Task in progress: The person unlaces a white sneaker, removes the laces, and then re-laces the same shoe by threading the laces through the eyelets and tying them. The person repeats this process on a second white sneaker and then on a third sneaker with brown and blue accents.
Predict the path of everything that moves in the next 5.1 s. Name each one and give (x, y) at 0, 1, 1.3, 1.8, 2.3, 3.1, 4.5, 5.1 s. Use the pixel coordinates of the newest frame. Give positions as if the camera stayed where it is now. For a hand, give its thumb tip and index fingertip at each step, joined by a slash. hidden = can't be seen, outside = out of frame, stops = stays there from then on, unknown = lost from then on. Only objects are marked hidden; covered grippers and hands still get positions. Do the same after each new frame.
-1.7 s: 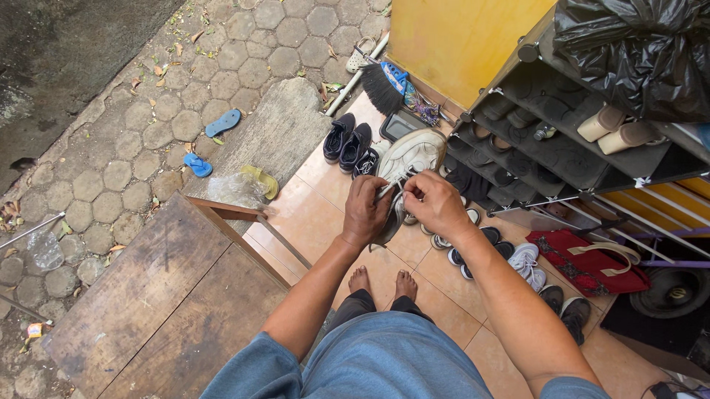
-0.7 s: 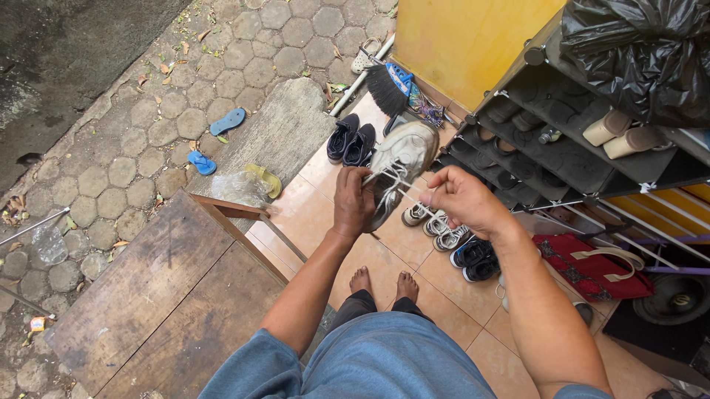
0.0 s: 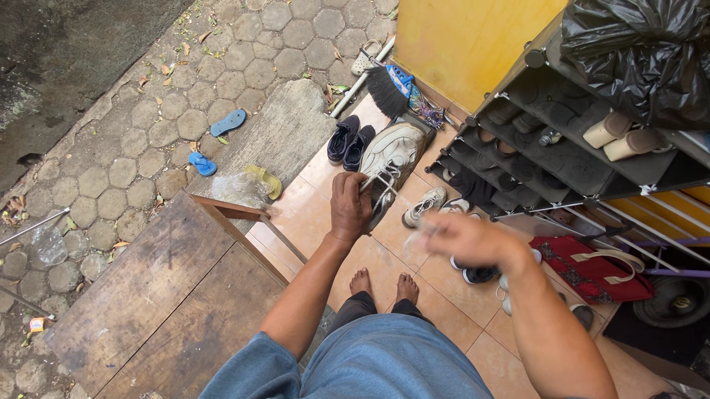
worn white lace-up sneaker: (386, 164) (394, 167) (387, 171) (384, 164) (386, 168) (380, 176) (368, 168) (372, 171)
left hand: (365, 188)/(364, 178) (382, 196)/(376, 183) (376, 195)/(377, 184) (370, 188)/(370, 177) (372, 190)/(370, 181) (367, 198)/(368, 190) (360, 185)/(353, 179) (366, 194)/(362, 185)
right hand: (419, 239)/(427, 244) (395, 180)/(394, 176) (395, 186)/(389, 179) (399, 169)/(399, 165) (410, 154)/(409, 153) (433, 137)/(434, 135) (356, 222)/(352, 214) (383, 179)/(390, 178)

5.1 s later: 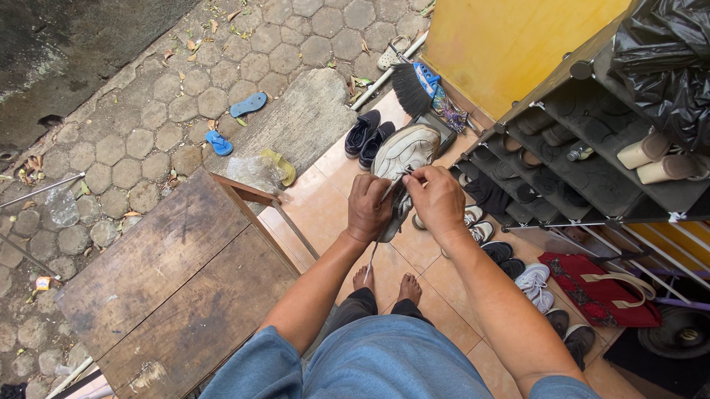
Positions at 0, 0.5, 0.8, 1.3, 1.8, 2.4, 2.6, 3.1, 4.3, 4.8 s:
worn white lace-up sneaker: (399, 168) (401, 169) (407, 172) (409, 181) (407, 175) (403, 177) (401, 178) (407, 181) (403, 175) (401, 180)
left hand: (391, 191)/(389, 181) (386, 192)/(380, 180) (381, 193)/(378, 172) (373, 197)/(380, 177) (375, 195)/(378, 172) (375, 197)/(372, 174) (380, 196)/(371, 174) (379, 201)/(381, 177) (378, 200)/(375, 176) (372, 196)/(372, 180)
right hand: (410, 178)/(417, 178) (411, 180)/(413, 183) (421, 179)/(421, 182) (427, 197)/(436, 200) (428, 179)/(435, 185) (439, 179)/(431, 177) (431, 184)/(427, 181) (436, 168)/(433, 176) (406, 193)/(408, 186) (413, 206)/(418, 205)

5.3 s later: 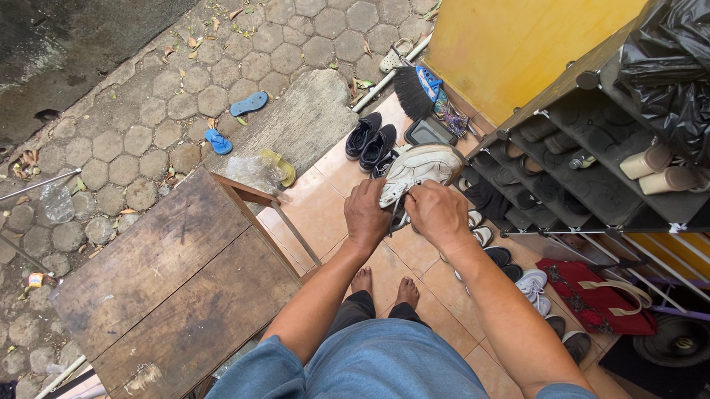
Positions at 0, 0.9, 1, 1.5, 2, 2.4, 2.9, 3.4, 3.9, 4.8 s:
worn white lace-up sneaker: (410, 177) (406, 178) (405, 178) (411, 178) (407, 180) (410, 179) (402, 174) (412, 178) (411, 182) (390, 174)
left hand: (388, 200)/(385, 181) (384, 194)/(378, 179) (383, 199)/(376, 180) (385, 208)/(383, 185) (377, 204)/(378, 184) (392, 202)/(385, 186) (384, 179)/(377, 182) (393, 192)/(387, 187) (385, 201)/(384, 183) (374, 194)/(364, 178)
right hand: (406, 196)/(414, 199) (401, 231)/(404, 232) (405, 226)/(413, 231) (402, 195)/(407, 195) (408, 201)/(417, 208) (408, 196)/(410, 196) (392, 253)/(393, 250) (415, 192)/(419, 191) (421, 202)/(431, 201) (460, 187)/(467, 185)

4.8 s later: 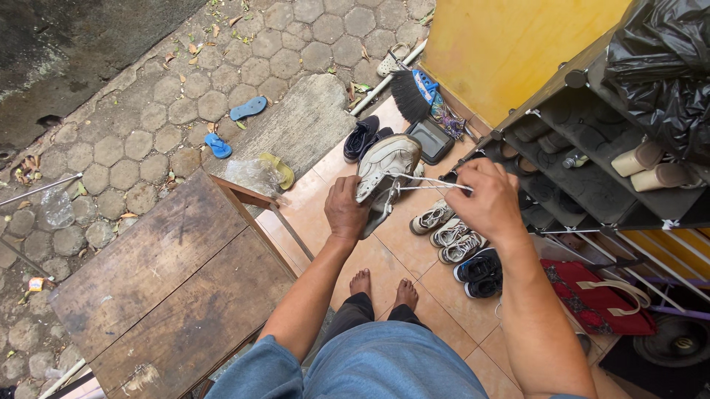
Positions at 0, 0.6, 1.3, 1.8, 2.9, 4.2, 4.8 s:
worn white lace-up sneaker: (385, 175) (387, 173) (402, 171) (407, 181) (391, 184) (404, 187) (403, 187)
left hand: (370, 195)/(359, 179) (364, 191)/(361, 176) (389, 194)/(380, 179) (384, 202)/(387, 179) (369, 199)/(373, 178) (383, 205)/(388, 181) (384, 204)/(384, 180)
right hand: (453, 187)/(460, 185) (378, 278)/(384, 267) (412, 185)/(412, 171) (403, 189)/(408, 189) outside (398, 201)/(404, 202) (396, 218)/(413, 219)

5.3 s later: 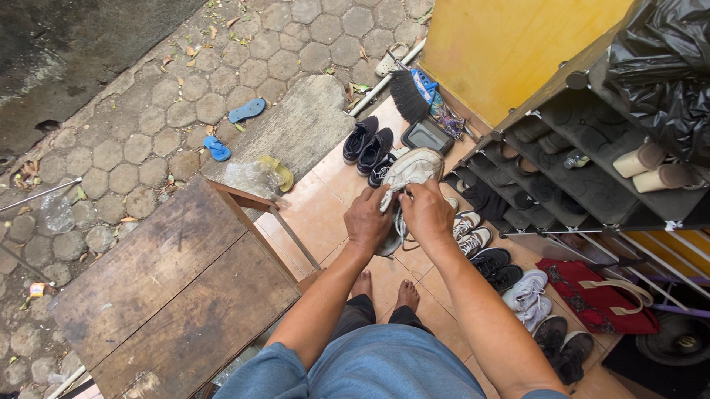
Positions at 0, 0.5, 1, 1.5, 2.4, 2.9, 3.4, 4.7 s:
left hand: (394, 198)/(388, 186) (386, 188)/(380, 193) (389, 201)/(386, 183) (389, 195)/(383, 184) (387, 189)/(381, 181) (387, 191)/(382, 168) (402, 192)/(399, 179) (395, 213)/(377, 194)
right hand: (402, 195)/(407, 189) (394, 213)/(397, 210) (406, 201)/(410, 194) (403, 195)/(399, 188) (403, 194)/(409, 183) (416, 194)/(417, 183) (413, 197)/(413, 188) (424, 199)/(421, 198)

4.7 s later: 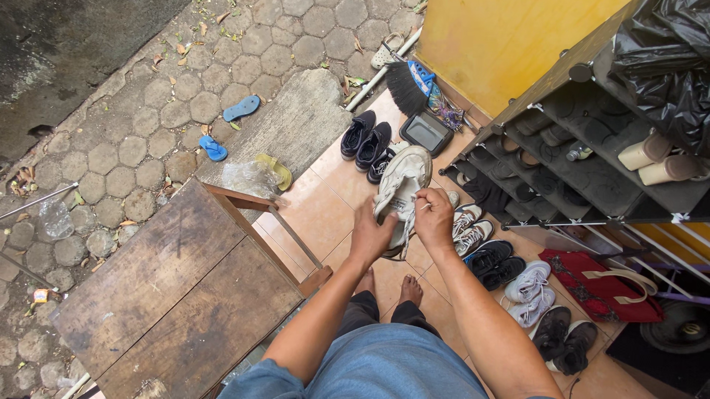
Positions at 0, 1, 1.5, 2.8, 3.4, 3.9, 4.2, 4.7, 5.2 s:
worn white lace-up sneaker: (402, 193) (400, 189) (408, 205) (411, 193) (409, 184) (414, 183) stops
left hand: (392, 213)/(374, 194) (379, 211)/(380, 196) (378, 217)/(382, 202) (395, 206)/(393, 197) (392, 194)/(392, 187) (395, 188)/(391, 178) (408, 190)/(407, 182) (405, 200)/(400, 197) (400, 197)/(399, 187)
right hand: (421, 198)/(418, 196) (395, 214)/(399, 208) (430, 198)/(430, 204) (426, 179)/(429, 182) (422, 166)/(425, 167) (423, 152)/(423, 158) (420, 162)/(419, 167) (403, 177)/(413, 171) (401, 188)/(407, 183)

